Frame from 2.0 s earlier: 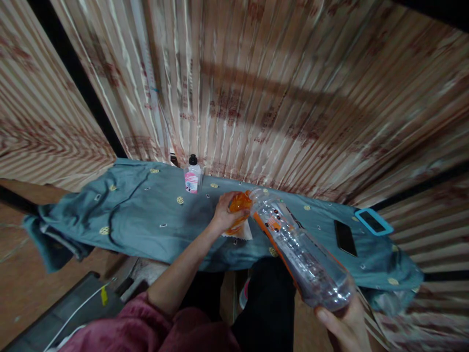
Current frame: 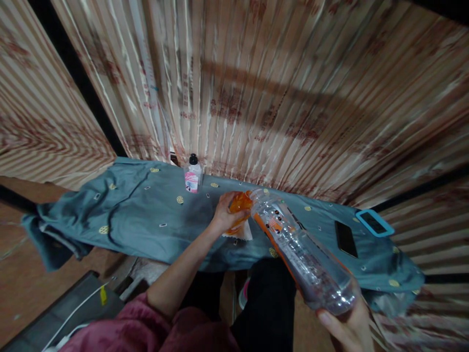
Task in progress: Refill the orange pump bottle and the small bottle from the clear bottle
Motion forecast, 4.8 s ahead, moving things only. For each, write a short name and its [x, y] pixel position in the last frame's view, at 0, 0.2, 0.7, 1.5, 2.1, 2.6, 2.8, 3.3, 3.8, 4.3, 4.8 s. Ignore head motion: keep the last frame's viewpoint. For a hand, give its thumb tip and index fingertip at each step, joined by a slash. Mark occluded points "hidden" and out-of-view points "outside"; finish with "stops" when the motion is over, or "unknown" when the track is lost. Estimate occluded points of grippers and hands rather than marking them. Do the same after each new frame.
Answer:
right hand: [318, 298]/[327, 263] [317, 299]/[327, 262] [321, 298]/[330, 261] [335, 305]/[330, 257] [329, 295]/[333, 259] [333, 289]/[334, 257] [334, 290]/[335, 256] [330, 291]/[332, 257] [329, 291]/[330, 257] [325, 292]/[329, 261] [326, 294]/[330, 261]

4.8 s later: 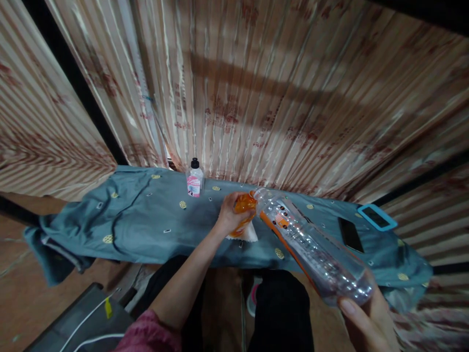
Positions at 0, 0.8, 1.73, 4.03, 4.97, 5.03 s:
large clear bottle with orange label: [311, 247] [316, 251] [314, 251] [311, 255] [302, 247] [301, 247]
right hand: [339, 287]/[338, 255] [345, 288]/[350, 257] [341, 298]/[339, 259] [343, 308]/[339, 276] [338, 286]/[324, 256] [336, 285]/[323, 255]

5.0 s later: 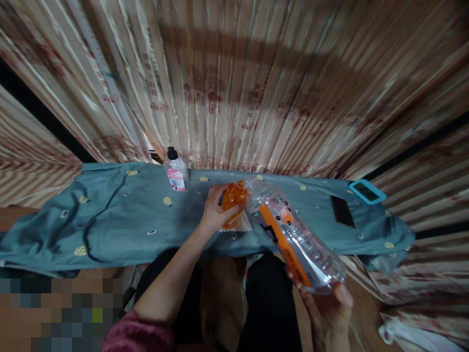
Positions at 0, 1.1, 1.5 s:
large clear bottle with orange label: [296, 238] [210, 242] [184, 200]
left hand: [240, 205]/[233, 188] [226, 263]/[221, 256] [202, 223]/[185, 204]
right hand: [335, 279]/[319, 243] [264, 273]/[227, 259] [250, 254]/[254, 231]

